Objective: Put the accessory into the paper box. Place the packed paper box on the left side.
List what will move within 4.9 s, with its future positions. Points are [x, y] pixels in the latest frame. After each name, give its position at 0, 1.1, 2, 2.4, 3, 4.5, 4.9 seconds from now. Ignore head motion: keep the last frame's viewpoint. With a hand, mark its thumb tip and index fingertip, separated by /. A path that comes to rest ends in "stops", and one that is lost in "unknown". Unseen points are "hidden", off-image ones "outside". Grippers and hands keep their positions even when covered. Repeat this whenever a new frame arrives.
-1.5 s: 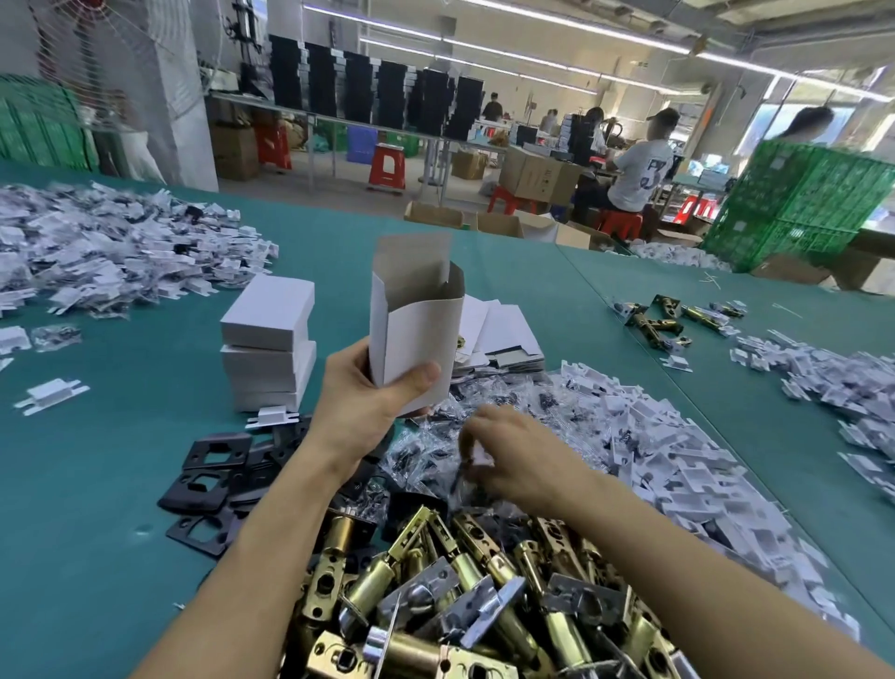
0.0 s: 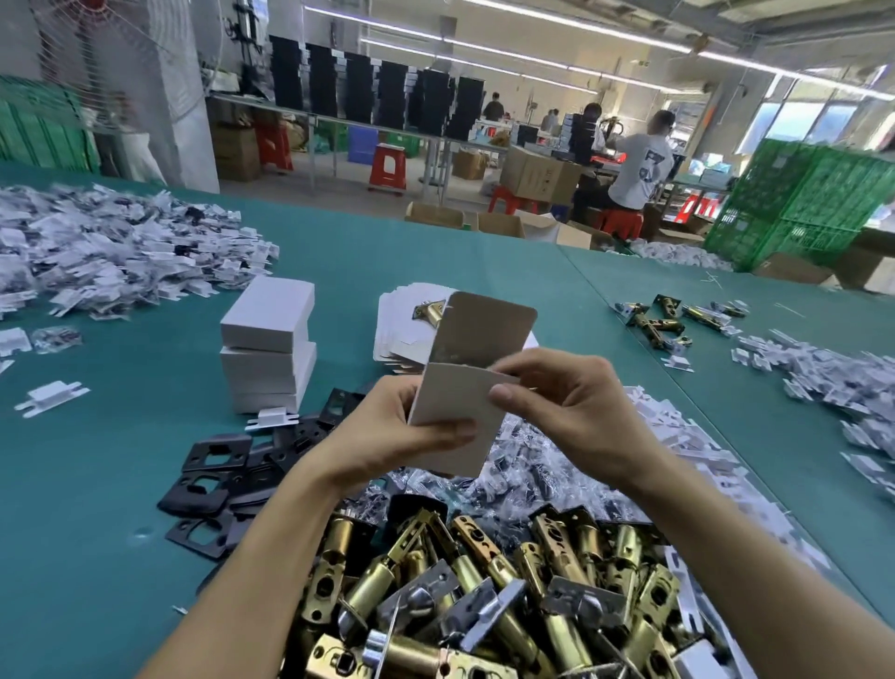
white paper box: [461, 406] [475, 461] [470, 471] [469, 473] [468, 478] [266, 276] [261, 286]
left hand: [474, 435]/[482, 401] [481, 433]/[464, 412] [454, 401]/[461, 398] [464, 453]/[451, 414] [454, 453]/[463, 426] [262, 271]/[210, 279] [292, 309]/[255, 277]
right hand: [492, 391]/[484, 377] [503, 419]/[497, 398] [496, 427]/[499, 404] [487, 424]/[490, 418] [476, 453]/[464, 428] [473, 360]/[458, 354] [451, 338]/[432, 331]

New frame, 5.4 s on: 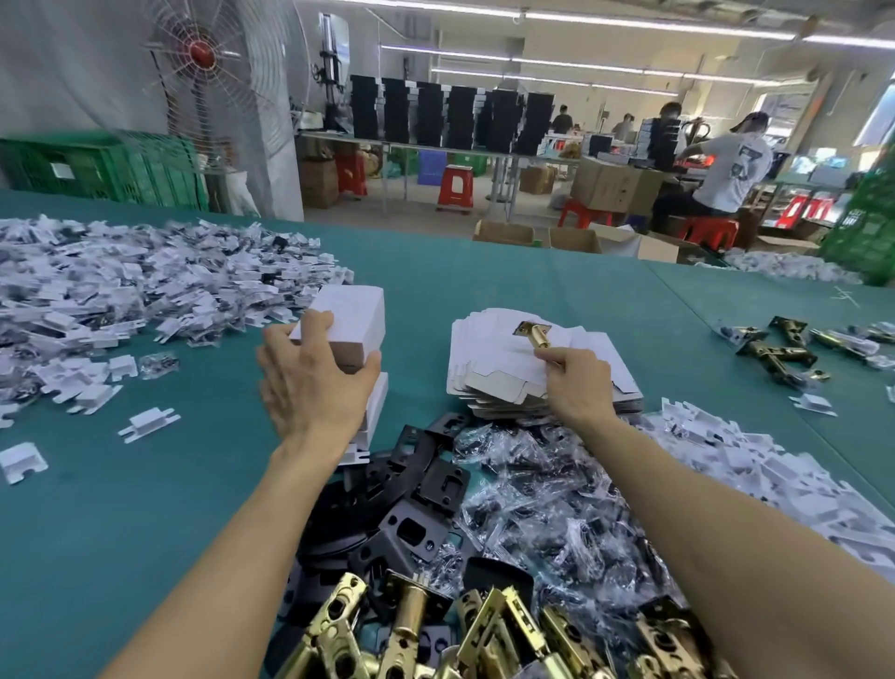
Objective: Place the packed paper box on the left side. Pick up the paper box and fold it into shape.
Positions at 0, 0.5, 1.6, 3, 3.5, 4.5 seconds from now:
white paper box: [501, 351] [504, 350] [512, 347] [530, 357] [502, 465] [467, 482]
brass latch cylinder: [537, 339] [565, 343] [582, 342] hidden hidden hidden
left hand: [378, 353]/[325, 318] [521, 407]/[512, 370] [485, 376]/[493, 379] [595, 423]/[495, 302] [554, 481]/[557, 393] [462, 364]/[572, 415]
right hand: [561, 363]/[537, 352] [584, 370]/[564, 355] [589, 372]/[577, 351] [529, 385]/[526, 372] [501, 431]/[494, 358] [545, 420]/[524, 344]

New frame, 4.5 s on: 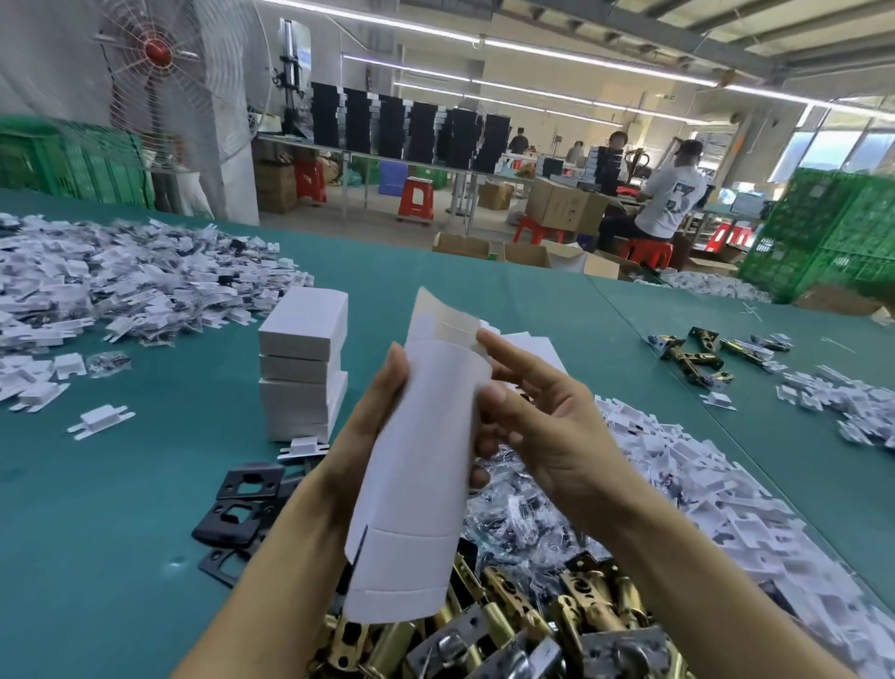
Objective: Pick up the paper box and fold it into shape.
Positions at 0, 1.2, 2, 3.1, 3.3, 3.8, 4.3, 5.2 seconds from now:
white paper box: [420, 455] [482, 441] [490, 439] [488, 417] [488, 419] [487, 417] [488, 428] [393, 379]
left hand: [416, 349]/[506, 394] [500, 390]/[475, 341] [523, 418]/[492, 355] [506, 466]/[479, 361] [509, 466]/[487, 356] [521, 452]/[497, 356] [533, 452]/[490, 379] [426, 364]/[413, 345]
right hand: [482, 395]/[468, 337] [511, 385]/[502, 345] [515, 408]/[514, 410] [514, 404]/[520, 389] [509, 410]/[510, 399] [511, 421]/[498, 380] [490, 448]/[487, 400] [440, 498]/[444, 487]

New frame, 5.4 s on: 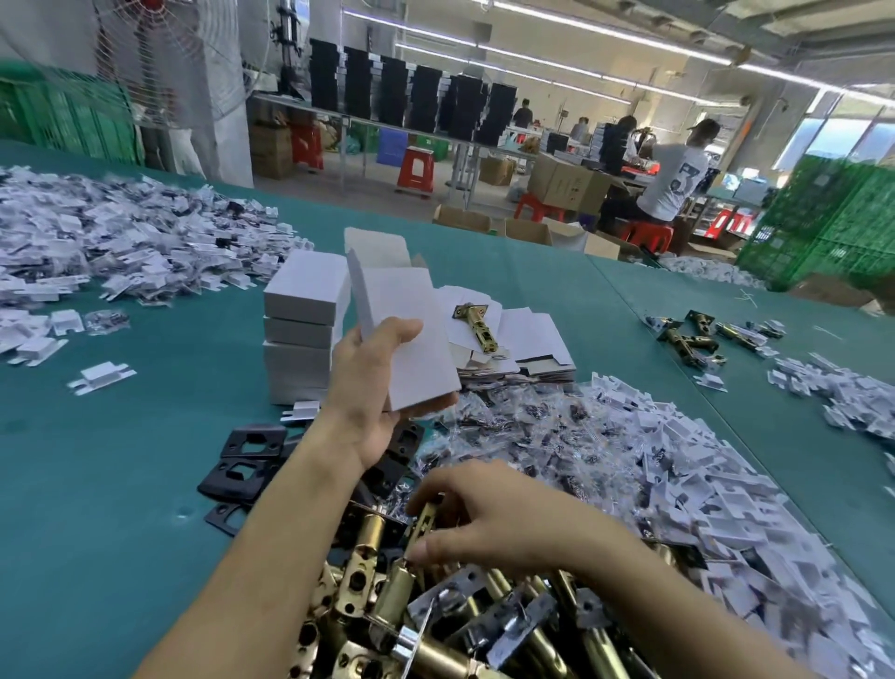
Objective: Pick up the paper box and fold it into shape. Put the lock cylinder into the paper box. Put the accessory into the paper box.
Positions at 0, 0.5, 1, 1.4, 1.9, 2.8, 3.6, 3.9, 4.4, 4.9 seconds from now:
white paper box: [407, 333] [383, 297] [413, 320] [470, 382] [468, 374] [457, 341] [481, 349] [485, 349] [487, 356] [488, 357]
brass latch cylinder: [400, 578] [399, 582] [498, 395] [531, 321] [497, 318] hidden hidden hidden hidden hidden
white plastic insert: hidden hidden hidden hidden hidden hidden hidden hidden [551, 309] [517, 324]
left hand: [425, 325]/[422, 314] [422, 298]/[409, 284] [440, 336]/[424, 318] [480, 436]/[482, 404] [488, 422]/[493, 383] [490, 383]/[485, 341] [508, 403]/[506, 381] [509, 407]/[503, 389] [508, 408]/[495, 384] [512, 401]/[504, 376]
right hand: [400, 545]/[400, 506] [421, 532]/[421, 521] [525, 383]/[534, 376] [558, 293]/[559, 259] [502, 317]/[496, 297] [678, 433]/[649, 418] [685, 477]/[666, 465] [660, 466]/[657, 466] [575, 300]/[602, 280] [536, 317]/[535, 319]

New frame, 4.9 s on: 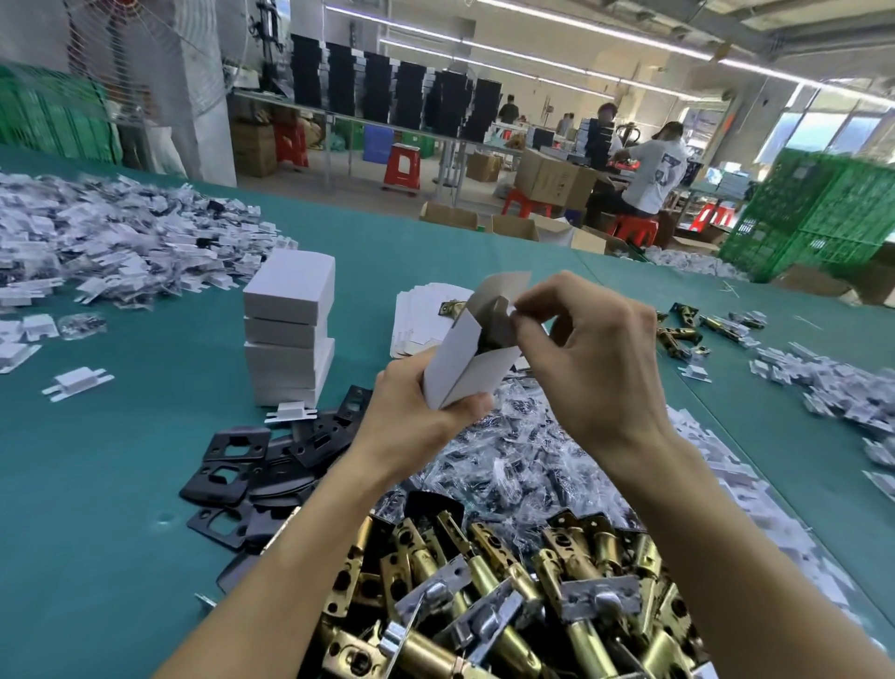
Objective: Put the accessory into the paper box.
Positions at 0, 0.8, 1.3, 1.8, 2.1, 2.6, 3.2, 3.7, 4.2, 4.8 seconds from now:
white paper box: [471, 353] [436, 321] [369, 281] [391, 299] [403, 307] [433, 347] [437, 356] [438, 347] [435, 339] [436, 347]
black strike plate: hidden hidden [383, 434] [386, 417] [458, 365] [487, 298] [476, 317] [463, 285] [431, 284] hidden
left hand: [496, 397]/[487, 372] [467, 360]/[454, 349] [397, 318]/[381, 303] [420, 334]/[405, 310] [434, 347]/[419, 321] [454, 391]/[448, 370] [457, 397]/[455, 371] [460, 399]/[457, 367] [465, 390]/[458, 357] [462, 384]/[452, 355]
right hand: [517, 312]/[516, 314] [509, 302]/[490, 290] [406, 437]/[387, 428] [406, 415]/[411, 423] [473, 351]/[469, 363] [497, 273]/[473, 263] [496, 333]/[488, 298] [491, 292]/[486, 273] [476, 270]/[476, 265] [451, 284]/[428, 278]

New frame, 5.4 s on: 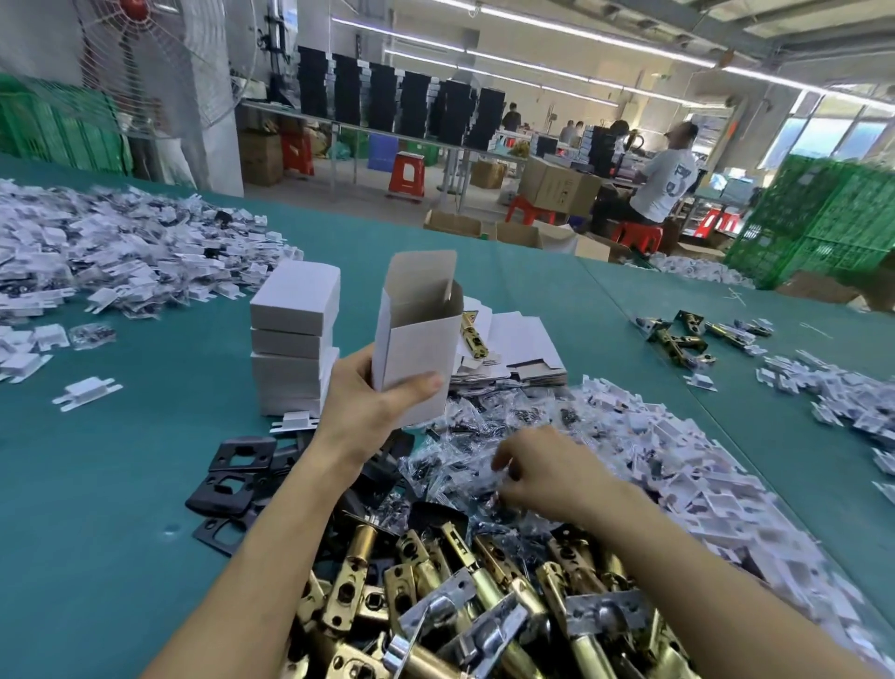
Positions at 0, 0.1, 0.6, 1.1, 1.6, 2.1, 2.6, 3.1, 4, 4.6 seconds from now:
white paper box: [417, 350] [420, 353] [450, 383] [454, 373] [478, 406] [498, 450] [491, 459] [492, 464] [486, 463] [485, 469]
small clear screw bag: [499, 483] [508, 452] [461, 349] hidden hidden hidden hidden hidden hidden hidden
left hand: [450, 378]/[433, 354] [454, 387]/[438, 358] [469, 418]/[465, 392] [472, 410]/[471, 376] [504, 430]/[502, 397] [491, 439]/[476, 402] [484, 429]/[480, 419] [492, 441]/[489, 418] [471, 411]/[475, 404] [481, 442]/[479, 411]
right hand: [504, 476]/[494, 467] [511, 444]/[496, 431] [466, 335]/[443, 339] [504, 339]/[512, 302] [510, 399]/[503, 367] [527, 439]/[518, 413] [509, 447]/[495, 417] [520, 407]/[504, 395] [519, 429]/[515, 407] [516, 445]/[501, 410]

